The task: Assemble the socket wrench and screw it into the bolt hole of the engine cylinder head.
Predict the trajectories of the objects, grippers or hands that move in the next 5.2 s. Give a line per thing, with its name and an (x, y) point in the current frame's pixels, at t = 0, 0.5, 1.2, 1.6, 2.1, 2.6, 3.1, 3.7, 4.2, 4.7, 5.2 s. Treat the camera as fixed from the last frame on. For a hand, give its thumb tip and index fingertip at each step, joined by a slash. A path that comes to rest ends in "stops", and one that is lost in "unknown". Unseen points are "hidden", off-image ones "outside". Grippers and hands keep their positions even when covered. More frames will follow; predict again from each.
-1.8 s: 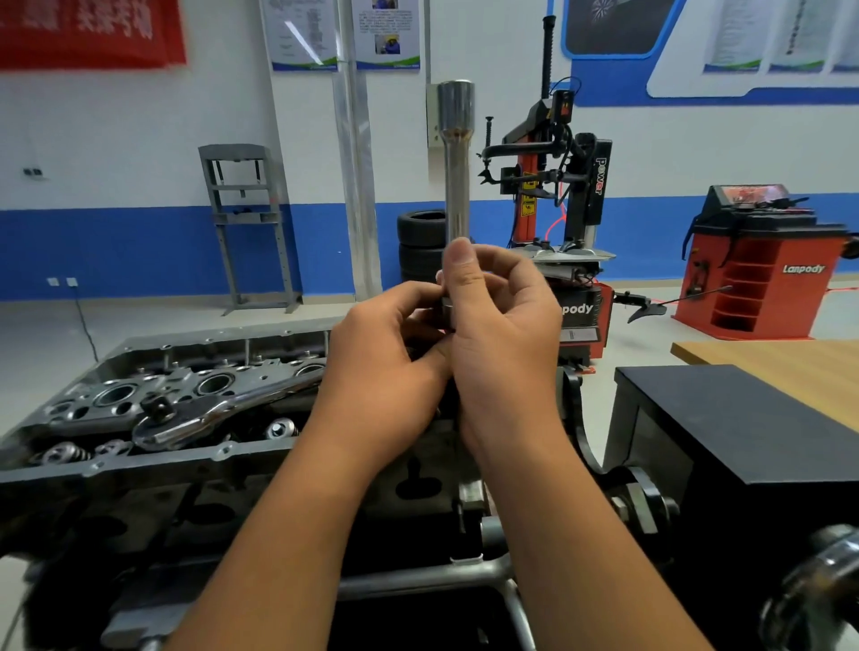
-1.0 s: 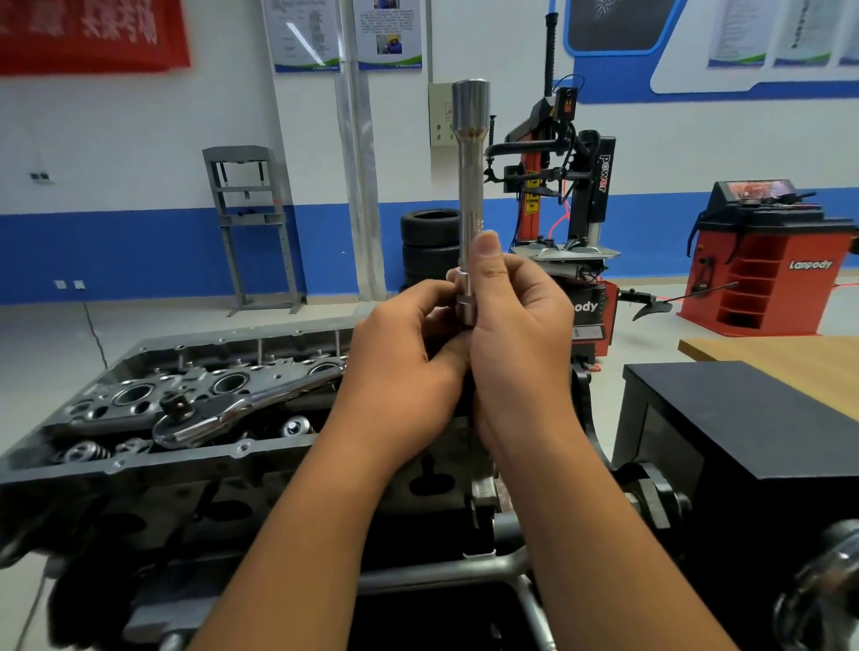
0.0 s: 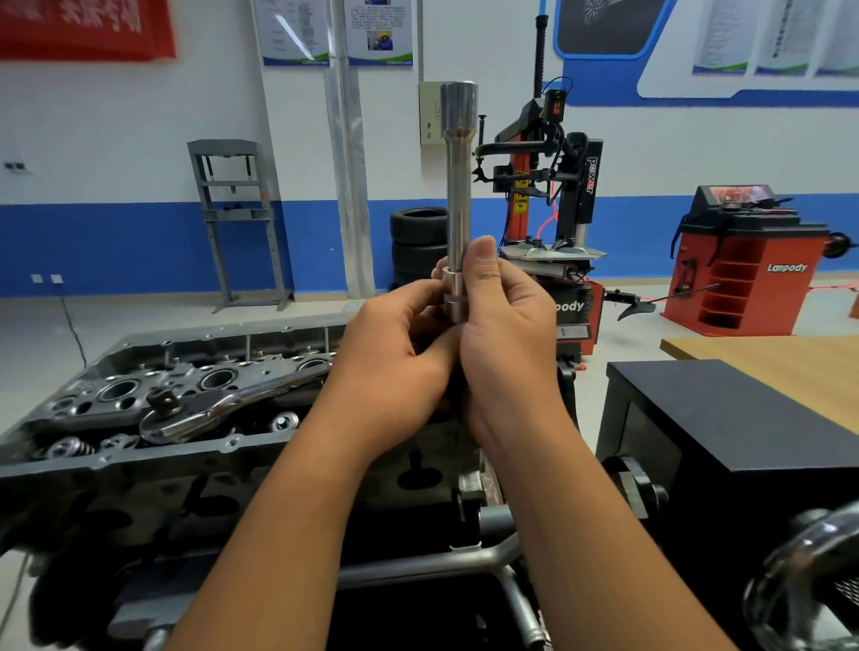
chrome extension bar with socket: (458, 201) (456, 204) (454, 205) (462, 204) (462, 201) (457, 204) (444, 201) (455, 204) (478, 202) (459, 205) (463, 205)
left hand: (470, 324)/(486, 292) (465, 318)/(476, 291) (458, 311)/(477, 289) (467, 307)/(487, 281) (466, 308)/(478, 282) (464, 315)/(472, 291) (456, 301)/(474, 291) (463, 315)/(473, 293) (467, 312)/(483, 288) (470, 328)/(495, 289) (472, 332)/(489, 291)
right hand: (476, 233)/(440, 295) (460, 237)/(439, 271) (461, 238)/(439, 268) (472, 237)/(436, 277) (471, 239)/(444, 274) (448, 245)/(445, 271) (460, 242)/(428, 274) (442, 246)/(448, 268) (450, 241)/(454, 268) (476, 237)/(442, 289) (464, 237)/(442, 277)

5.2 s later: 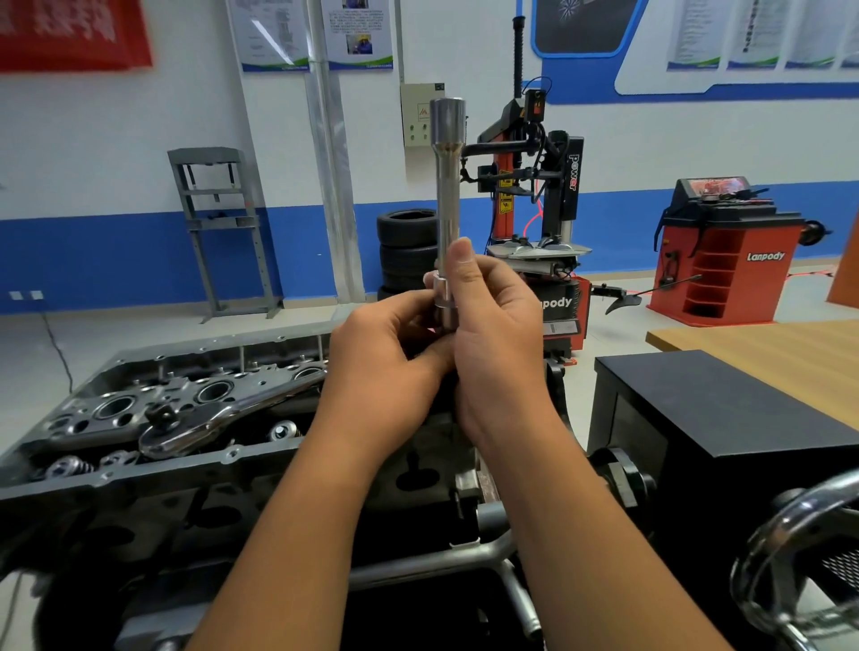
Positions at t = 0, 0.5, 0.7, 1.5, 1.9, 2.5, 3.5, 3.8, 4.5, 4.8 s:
left hand: (462, 335)/(476, 294) (455, 337)/(467, 303) (455, 338)/(469, 298) (455, 336)/(463, 296) (456, 334)/(462, 300) (455, 338)/(471, 298) (459, 335)/(461, 312) (465, 341)/(465, 313) (459, 342)/(466, 302) (451, 337)/(465, 299)
right hand: (450, 244)/(431, 283) (440, 246)/(433, 282) (462, 237)/(428, 294) (444, 249)/(435, 275) (436, 253)/(439, 273) (457, 246)/(421, 294) (454, 244)/(431, 281) (432, 250)/(438, 276) (437, 244)/(434, 277) (450, 242)/(420, 284)

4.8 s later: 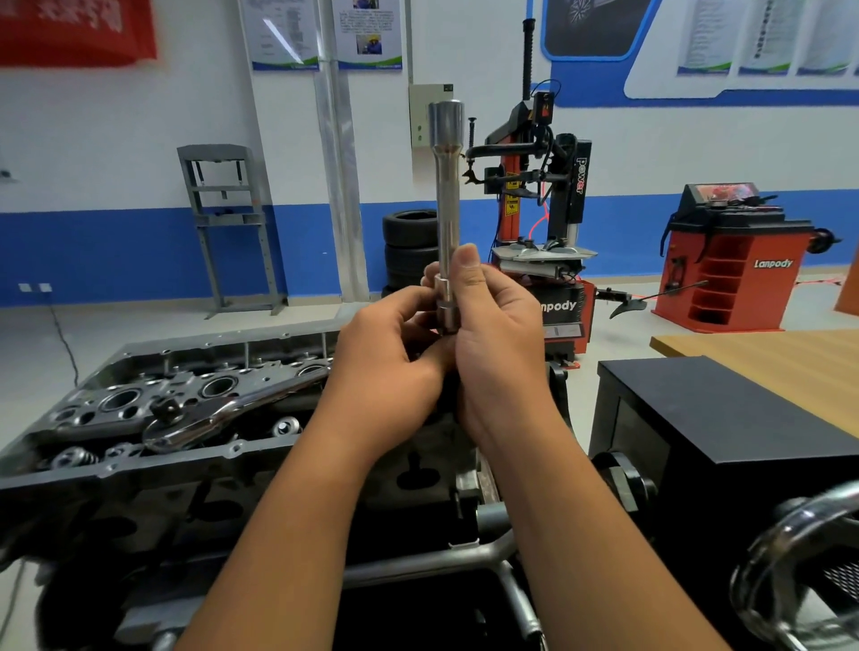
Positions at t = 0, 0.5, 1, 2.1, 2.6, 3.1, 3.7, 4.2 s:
right hand: (456, 244)/(426, 284) (441, 254)/(443, 273) (437, 258)/(437, 275) (445, 247)/(437, 281) (449, 244)/(429, 297) (452, 243)/(431, 289) (448, 242)/(430, 281) (468, 248)/(435, 298)

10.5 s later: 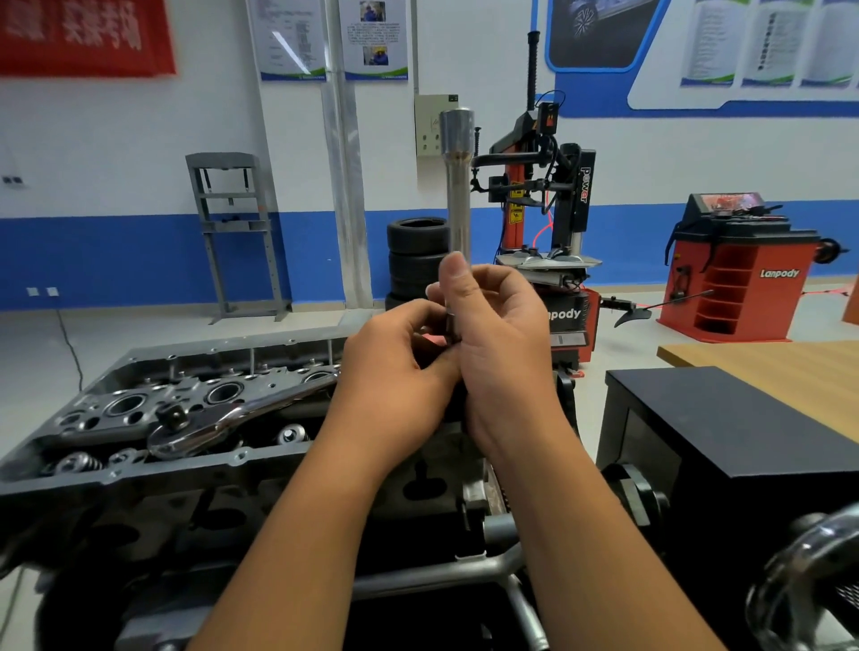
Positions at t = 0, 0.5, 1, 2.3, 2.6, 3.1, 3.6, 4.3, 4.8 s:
right hand: (447, 260)/(444, 281) (454, 258)/(448, 286) (456, 262)/(442, 288) (469, 250)/(437, 297) (466, 255)/(436, 294) (443, 262)/(441, 281) (446, 263)/(442, 288) (437, 262)/(444, 283) (457, 257)/(435, 287)

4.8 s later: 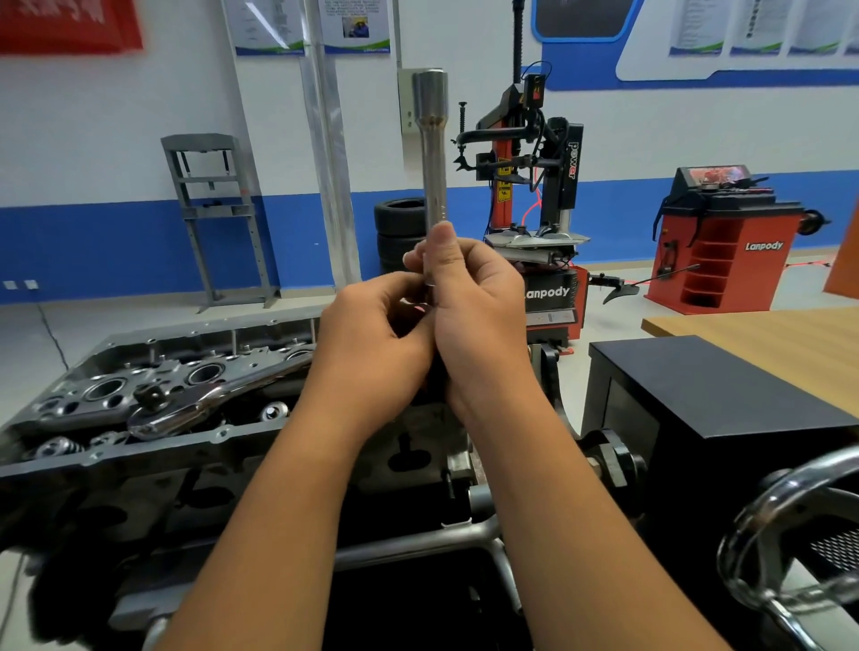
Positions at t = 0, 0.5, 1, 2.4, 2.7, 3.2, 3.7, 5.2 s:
chrome extension bar with socket: (435, 188) (410, 193) (430, 193) (420, 189) (430, 188) (426, 188) (437, 187) (424, 192)

